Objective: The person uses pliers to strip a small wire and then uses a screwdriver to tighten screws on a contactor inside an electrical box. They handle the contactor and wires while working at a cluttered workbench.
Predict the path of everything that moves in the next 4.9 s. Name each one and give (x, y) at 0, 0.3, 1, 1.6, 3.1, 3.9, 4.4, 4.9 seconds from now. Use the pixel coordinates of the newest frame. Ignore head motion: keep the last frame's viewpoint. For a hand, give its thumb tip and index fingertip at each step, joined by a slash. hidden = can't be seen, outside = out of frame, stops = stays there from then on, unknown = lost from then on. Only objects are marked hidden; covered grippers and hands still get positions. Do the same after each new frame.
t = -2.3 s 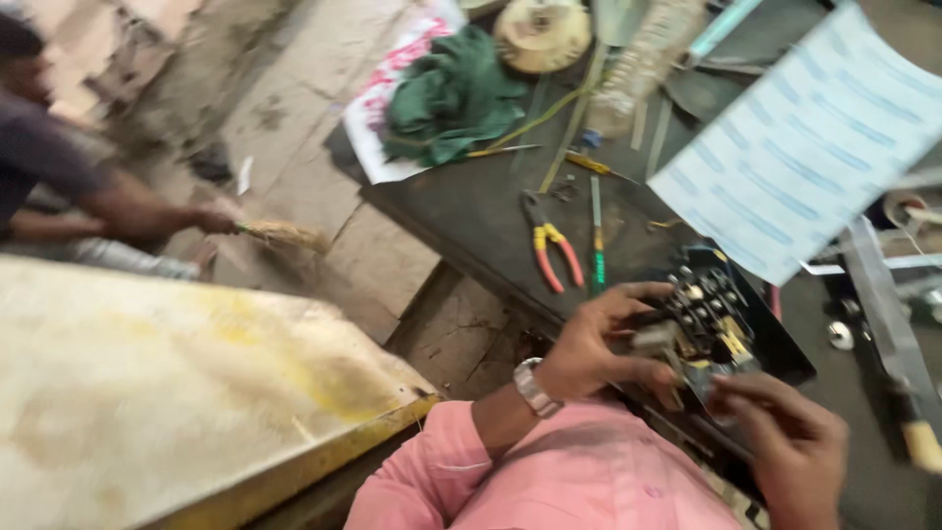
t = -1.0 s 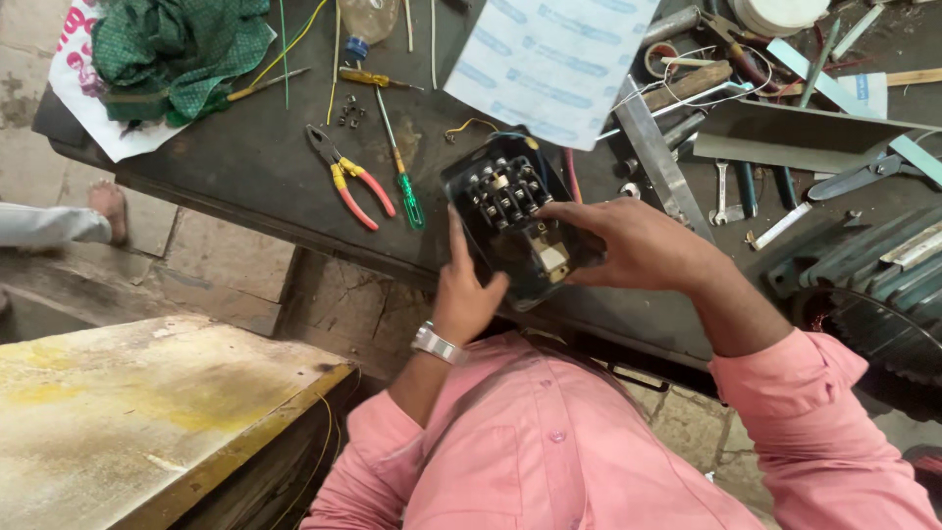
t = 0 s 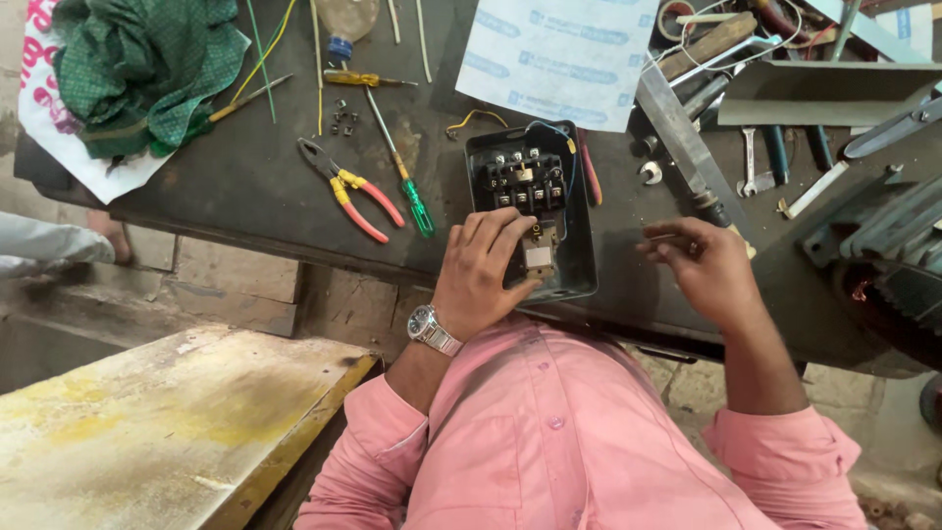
black electrical box with contactor: (530, 211) (532, 208) (538, 201) (545, 202) (549, 205) (518, 197) stops
long green-handled screwdriver: (400, 165) (400, 165) (400, 165) (400, 165) (400, 165) (524, 246) (627, 245) (578, 258)
left hand: (536, 286)/(531, 218) (539, 281)/(533, 210) (536, 258)/(542, 212) (549, 251)/(551, 211) (413, 182)/(357, 154) (525, 266)/(532, 229) (530, 278)/(524, 209) (534, 279)/(523, 210)
right hand: (657, 242)/(641, 226) (607, 244)/(607, 227) (548, 244)/(554, 237) (548, 235)/(545, 222) (577, 237)/(599, 238) (527, 298)/(536, 269) (671, 260)/(762, 225) (624, 258)/(686, 227)

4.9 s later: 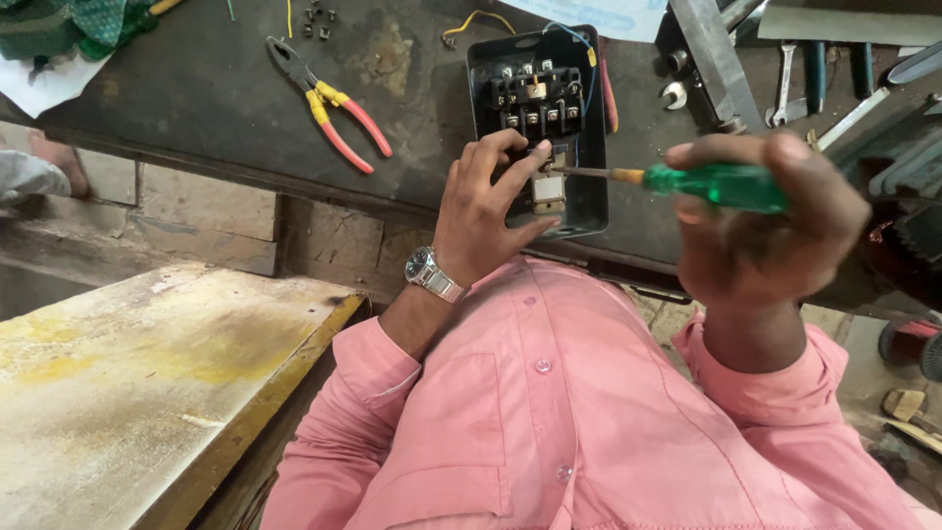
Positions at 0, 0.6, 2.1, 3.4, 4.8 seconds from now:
black electrical box with contactor: (537, 132) (539, 137) (542, 140) (554, 147) (556, 143)
long green-handled screwdriver: (662, 178) (589, 165) (600, 173) (630, 180) (644, 189)
left hand: (552, 224)/(547, 144) (552, 225)/(551, 152) (554, 241)/(552, 150) (557, 223)/(579, 147) (558, 238)/(577, 151)
right hand: (683, 193)/(781, 148) (608, 168)/(647, 121) (647, 203)/(671, 159) (636, 176)/(618, 157) (650, 230)/(642, 158)

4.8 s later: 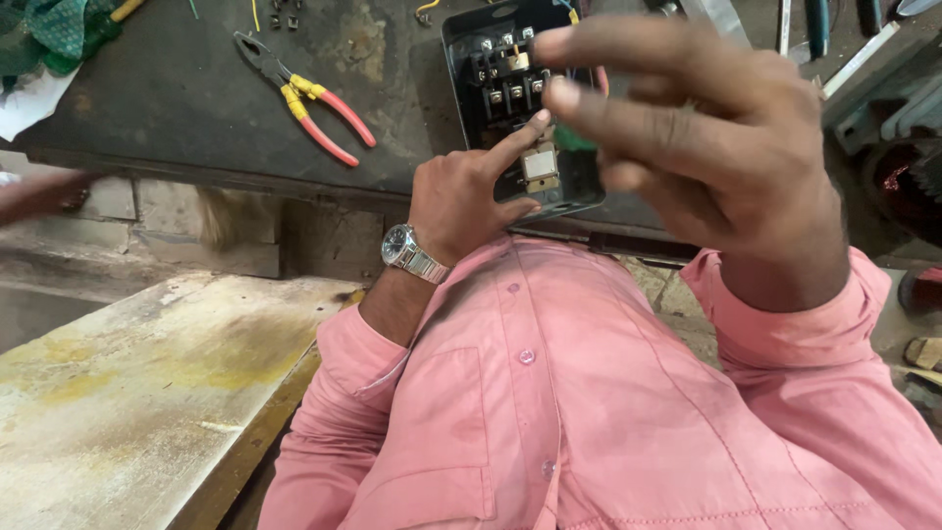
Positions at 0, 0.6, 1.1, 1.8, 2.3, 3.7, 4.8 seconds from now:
black electrical box with contactor: (523, 110) (519, 109) (518, 105) (517, 109) (518, 105) (523, 113) (558, 140)
long green-handled screwdriver: (571, 137) (564, 133) (574, 152) (565, 141) hidden (573, 140) (686, 137)
left hand: (537, 210)/(545, 116) (537, 207)/(541, 118) (536, 205)/(539, 117) (535, 203)/(539, 117) (536, 203)/(537, 122) (540, 202)/(531, 110) (531, 101)/(531, 70)
right hand: (605, 187)/(585, 108) (580, 145)/(538, 89) (567, 157)/(561, 76) (551, 151)/(534, 105) (615, 154)/(564, 129) (731, 106)/(664, 147) (546, 95)/(557, 66)

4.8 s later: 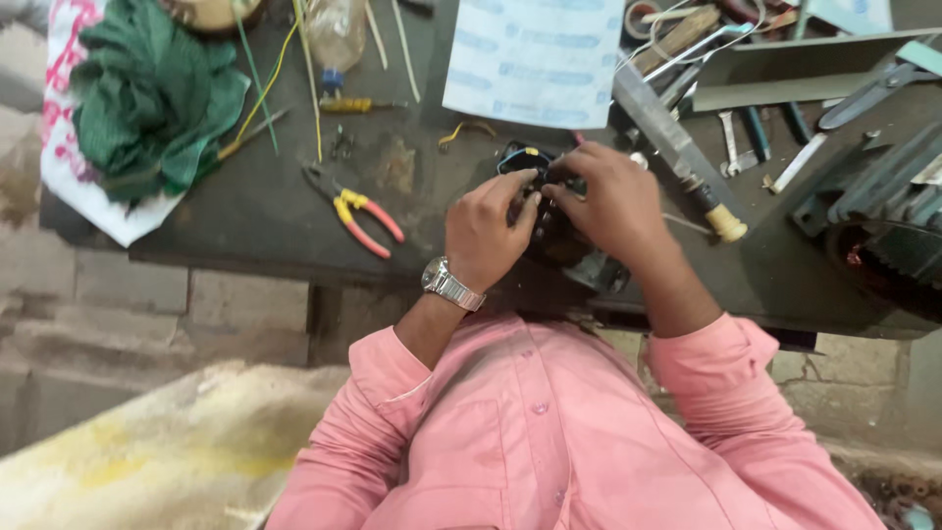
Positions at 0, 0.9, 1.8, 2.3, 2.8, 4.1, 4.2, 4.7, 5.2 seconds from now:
black electrical box with contactor: (562, 224) (535, 210) (540, 220) (537, 207) (538, 197) stops
long green-handled screwdriver: (670, 218) (586, 175) (645, 194) (686, 178) (627, 195) (615, 194) (617, 196) (617, 181) (621, 182)
left hand: (538, 194)/(537, 171) (531, 180)/(531, 179) (524, 172)/(523, 170) (514, 173)/(509, 170) (520, 172)/(522, 164) (519, 169)/(516, 162) (519, 170)/(517, 161) (517, 165)/(513, 164) (518, 162)/(514, 161)
right hand: (550, 188)/(558, 166) (556, 180)/(560, 175) (535, 185)/(535, 169) (693, 118)/(671, 145) (746, 190)/(682, 214) (664, 191)/(644, 212) (665, 192)/(645, 213) (653, 158)/(654, 174) (661, 159)/(656, 183)

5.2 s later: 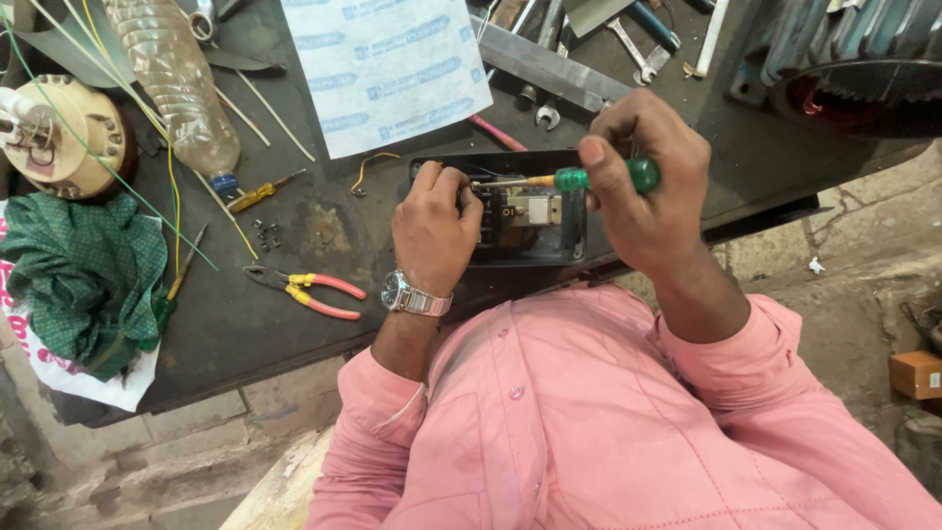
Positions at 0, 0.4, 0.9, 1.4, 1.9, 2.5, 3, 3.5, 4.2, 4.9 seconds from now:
long green-handled screwdriver: (562, 180) (559, 170) (549, 170) (547, 168) (548, 163) (544, 171) (545, 180) (533, 183) (558, 184) (608, 163)
left hand: (467, 187)/(464, 188) (466, 189)/(464, 186) (469, 189)/(466, 183) (468, 194)/(463, 175) (473, 193)/(466, 174) (472, 195)/(468, 181) (476, 199)/(466, 184) (477, 197)/(465, 186) (475, 201)/(467, 188) (483, 194)/(481, 175)
right hand: (587, 142)/(600, 158) (578, 169)/(622, 105) (593, 175)/(618, 112) (600, 174)/(607, 129) (604, 159)/(611, 117) (602, 176)/(599, 133) (592, 181)/(609, 129) (602, 198)/(598, 144) (608, 180)/(606, 150) (692, 166)/(604, 167)

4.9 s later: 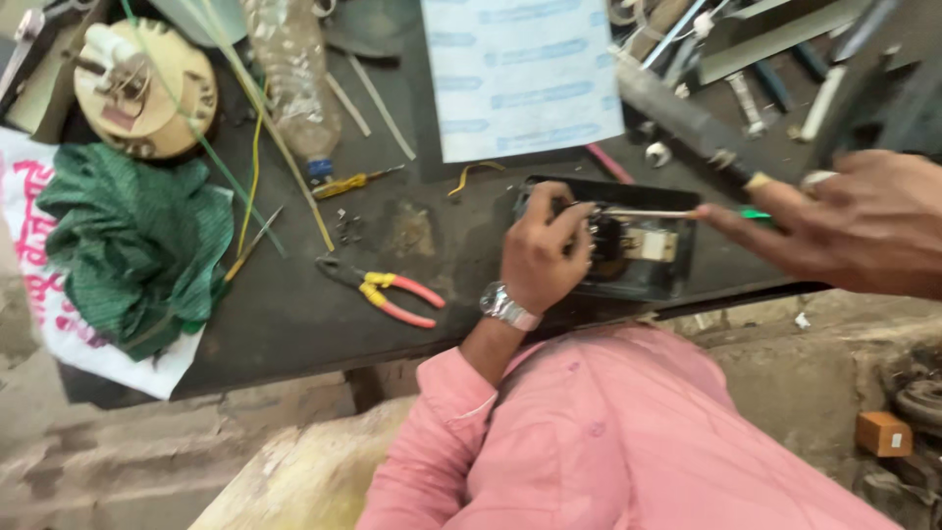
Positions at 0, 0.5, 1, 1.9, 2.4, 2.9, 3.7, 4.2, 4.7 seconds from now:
black electrical box with contactor: (609, 238) (614, 233) (612, 231) (610, 241) (610, 241) (610, 241) (588, 229) (578, 223) (574, 222)
long green-handled screwdriver: (706, 215) (737, 202) (709, 207) (731, 176) (667, 108) stops
small yellow screwdriver: (350, 183) (350, 183) (350, 183) (351, 184) (546, 259) (592, 295) (587, 220) hidden hidden
left hand: (582, 221)/(588, 203) (588, 220)/(595, 199) (587, 217)/(593, 198) (389, 171)/(387, 159) (496, 259)/(485, 253) (573, 282)/(566, 270) (577, 228)/(546, 188) (578, 219)/(544, 181) (573, 215)/(543, 180)
right hand: (793, 234)/(701, 217) (756, 209)/(736, 188) (767, 230)/(719, 208) (737, 213)/(730, 203) (654, 279)/(652, 237) (619, 297)/(601, 275) (611, 221)/(581, 204) (609, 218)/(602, 201) (620, 209)/(569, 186)

